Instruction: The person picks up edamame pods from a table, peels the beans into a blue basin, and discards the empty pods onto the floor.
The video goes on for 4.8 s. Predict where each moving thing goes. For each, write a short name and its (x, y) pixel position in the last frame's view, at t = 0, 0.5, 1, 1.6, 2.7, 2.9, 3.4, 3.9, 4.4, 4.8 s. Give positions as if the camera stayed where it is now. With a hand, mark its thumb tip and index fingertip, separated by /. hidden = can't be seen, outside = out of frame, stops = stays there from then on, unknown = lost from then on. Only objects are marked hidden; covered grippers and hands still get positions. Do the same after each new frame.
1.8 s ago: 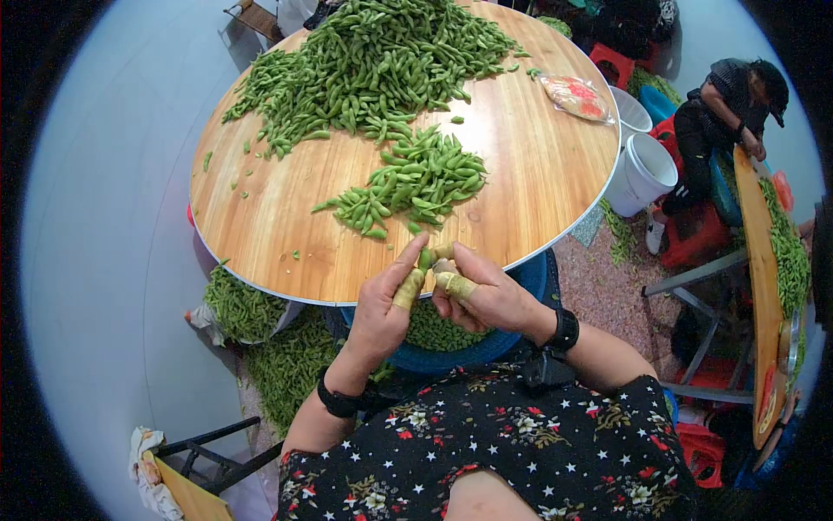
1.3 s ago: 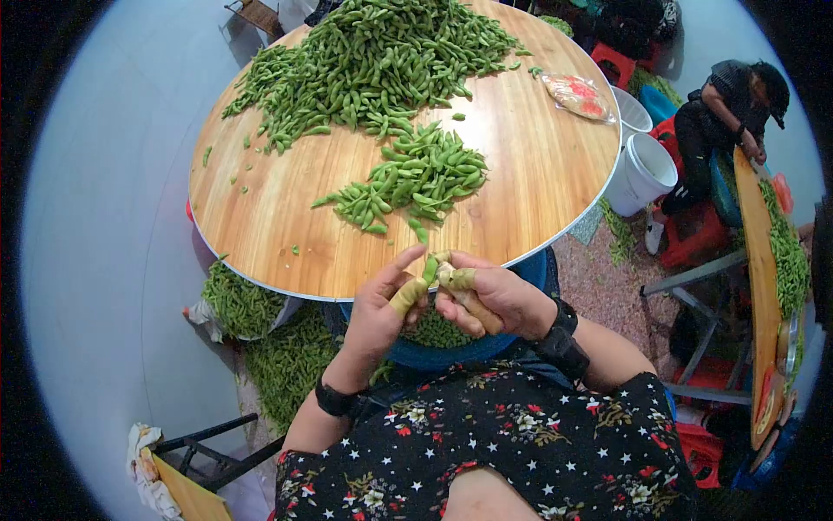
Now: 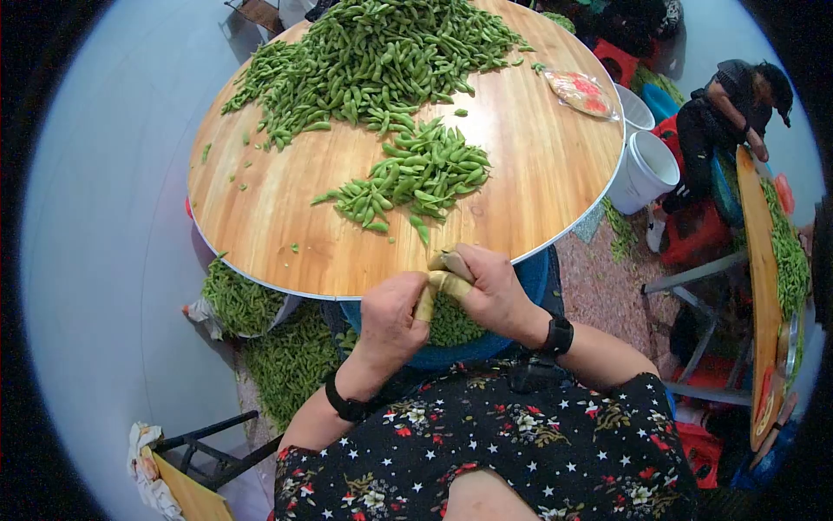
small wooden-handled knife: (458, 266) (457, 272) (444, 269) (450, 255) (466, 303) (475, 306) (463, 277) (450, 292) (450, 298) (449, 304)
green edamame pod: hidden hidden hidden (429, 238) (437, 274) (441, 271) (444, 285) (435, 311) hidden hidden
left hand: (428, 288)/(426, 282) (407, 305)/(405, 298) (379, 196)/(374, 184) (410, 262)/(423, 227) (423, 288)/(427, 273) (432, 289)/(434, 266) (429, 300)/(438, 280) (418, 328)/(426, 306) (402, 177)/(415, 161) (419, 238)/(419, 222)
right hand: (437, 278)/(443, 272) (444, 296)/(439, 290) (440, 276)/(431, 268) (443, 253)/(430, 248) (449, 281)/(442, 286) (450, 276)/(443, 285) (451, 287)/(458, 267) (450, 300)/(450, 292) (449, 304)/(446, 296) (443, 290)/(429, 276)

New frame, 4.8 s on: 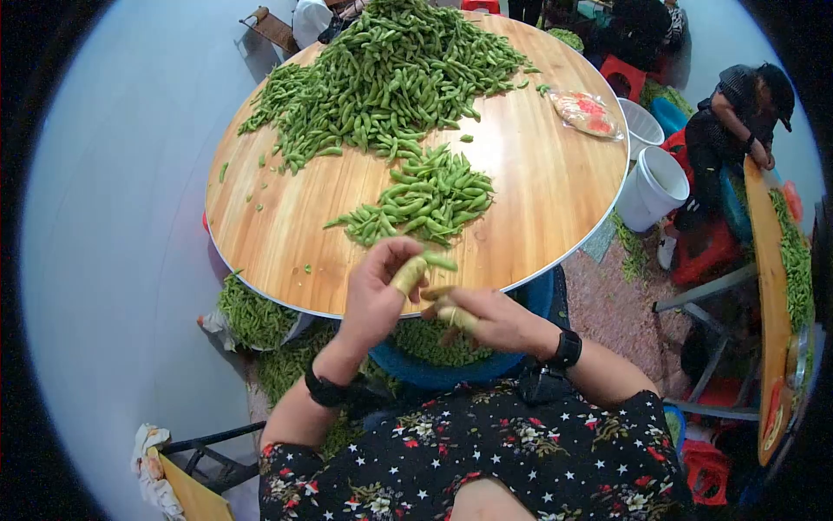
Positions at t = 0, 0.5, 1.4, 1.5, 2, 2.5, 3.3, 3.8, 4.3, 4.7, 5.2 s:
small wooden-handled knife: (449, 326) (461, 284) (475, 321) (477, 320) (456, 287) (455, 284) (460, 300) (469, 286) (476, 285) (470, 287) (465, 288)
green edamame pod: (439, 260) (441, 270) (443, 285) (442, 285) (436, 282) (447, 291) (423, 270) (432, 284) (442, 298) (447, 309) (437, 298)
left hand: (421, 264)/(421, 249) (427, 290)/(433, 262) (429, 303)/(430, 278) (435, 305)/(431, 277) (424, 296)/(425, 282) (438, 311)/(445, 286) (428, 290)/(431, 280) (443, 320)/(439, 312) (437, 313)/(431, 308) (433, 323)/(431, 321) (434, 313)/(424, 314)
right hand: (443, 313)/(431, 299) (455, 282)/(440, 279) (455, 289)/(441, 296) (456, 285)/(444, 293) (445, 292)/(449, 296) (450, 295)/(454, 281) (452, 307)/(454, 296) (447, 300)/(464, 309) (451, 295)/(445, 291) (448, 305)/(446, 295) (448, 299)/(442, 285)

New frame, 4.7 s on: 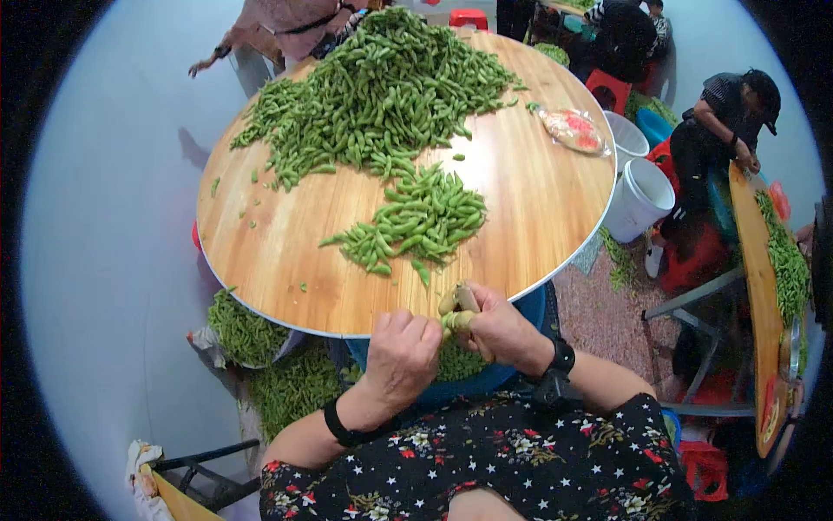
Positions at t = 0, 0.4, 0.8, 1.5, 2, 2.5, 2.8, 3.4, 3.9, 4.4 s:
small wooden-handled knife: (467, 303) (463, 304) (466, 308) (458, 345) hidden hidden hidden hidden hidden hidden
green edamame pod: (445, 326) (436, 315) (424, 334) (404, 369) hidden hidden hidden hidden hidden hidden
green edamame pod: hidden hidden hidden hidden hidden (330, 229) (277, 351) (275, 393) (266, 400) (287, 394)
left hand: (432, 340)/(430, 338) (433, 329)/(423, 331) (440, 333)/(425, 339) (405, 384)/(391, 380) (392, 183)/(403, 175) (340, 240)/(336, 237) (286, 354)/(284, 348) (283, 399)/(281, 394) (271, 413)/(269, 398) (292, 406)/(285, 393)
right hand: (446, 321)/(443, 312) (447, 315)/(441, 302) (447, 319)/(447, 325) (455, 353)/(447, 346) (463, 315)/(453, 311) (423, 343)/(413, 331) (419, 334)/(408, 318) (411, 337)/(408, 331) (390, 349)/(394, 344) (395, 369)/(394, 365)

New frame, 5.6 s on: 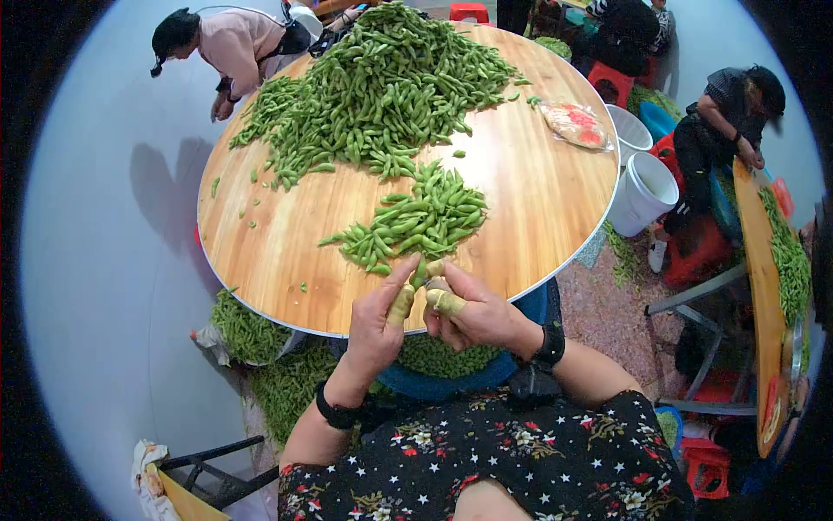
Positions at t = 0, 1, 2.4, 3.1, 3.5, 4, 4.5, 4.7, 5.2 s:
small wooden-handled knife: (440, 288) (458, 308) (461, 281) (469, 295) (474, 303) (474, 305) (479, 304) (488, 306) (490, 333)
green edamame pod: (419, 272) (439, 278) (429, 286) hidden hidden (446, 302) (448, 305) (456, 315) hidden
left hand: (408, 292)/(413, 256) (432, 298)/(432, 277) (424, 294)/(424, 279) (444, 311)/(441, 301) (448, 320)/(450, 306) (440, 310)/(440, 298) (441, 315)/(443, 307) (449, 326)/(452, 314) (440, 356)/(443, 344)
right hand: (430, 293)/(419, 285) (443, 289)/(434, 291) (442, 293)/(449, 275) (458, 308)/(456, 292) (473, 305)/(472, 289) (459, 311)/(458, 299) (453, 317)/(455, 300) (461, 315)/(460, 310) (482, 344)/(477, 335)

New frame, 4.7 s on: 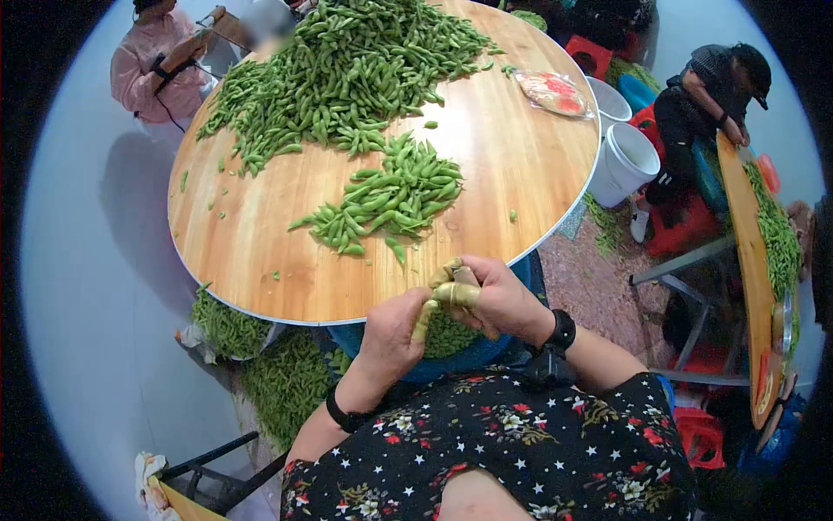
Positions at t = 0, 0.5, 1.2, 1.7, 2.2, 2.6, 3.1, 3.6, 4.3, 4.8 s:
small wooden-handled knife: (469, 283) (473, 311) (454, 269) (440, 238) (435, 246) (427, 252) (431, 255) (442, 288) hidden hidden
green edamame pod: hidden hidden hidden hidden hidden (400, 249) (391, 258) (412, 280) (431, 320) (434, 291)
left hand: (428, 306)/(431, 294) (422, 339)/(424, 325) (352, 304)/(346, 285) (351, 210)/(354, 200) (355, 209)/(360, 191) (397, 256)/(398, 233) (410, 270)/(409, 255) (401, 290)/(406, 270) (412, 326)/(420, 313) (421, 306)/(423, 294)
right hand: (441, 294)/(439, 288) (466, 323)/(460, 314) (434, 264)/(429, 255) (438, 249)/(427, 244) (430, 253)/(419, 243) (423, 252)/(411, 249) (424, 262)/(417, 267) (436, 295)/(430, 287) (444, 321)/(442, 325) (435, 299)/(433, 295)

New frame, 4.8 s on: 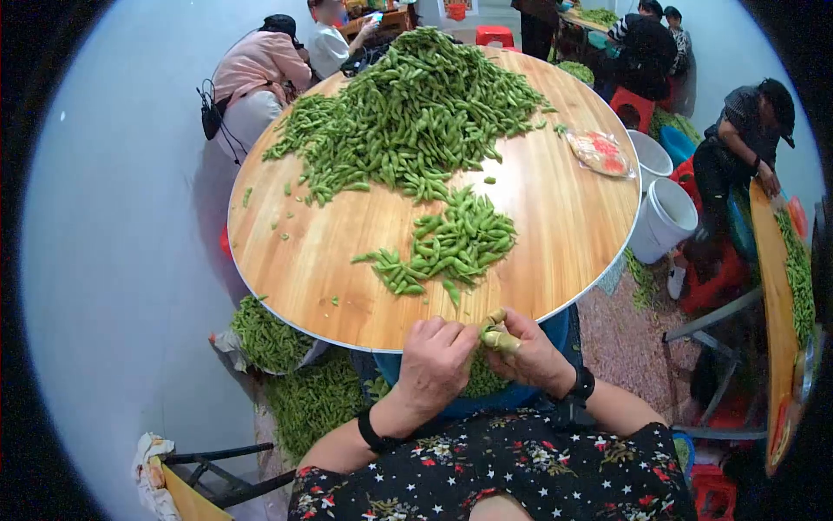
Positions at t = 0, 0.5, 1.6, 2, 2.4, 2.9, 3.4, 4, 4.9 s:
small wooden-handled knife: hidden hidden hidden hidden hidden (501, 354) (490, 351) (510, 320) hidden
green edamame pod: (484, 331) (495, 336) (476, 328) (479, 349) (482, 352) (485, 356) hidden hidden hidden
green edamame pod: hidden hidden hidden hidden hidden hidden hidden (473, 301) (476, 352)
left hand: (471, 343)/(474, 332) (487, 346)/(487, 332) (466, 336)/(466, 327) (468, 356)/(470, 345) (465, 372)/(473, 365) (476, 370)/(476, 362) (417, 256)/(412, 250) (456, 305)/(461, 291) (461, 361)/(465, 351)
right hand: (484, 337)/(482, 334) (491, 337)/(483, 332) (491, 346)/(488, 330) (492, 357)/(486, 344) (483, 362)/(482, 369) (493, 360)/(486, 348) (481, 358)/(476, 360) (508, 312)/(494, 287) (490, 348)/(494, 344)

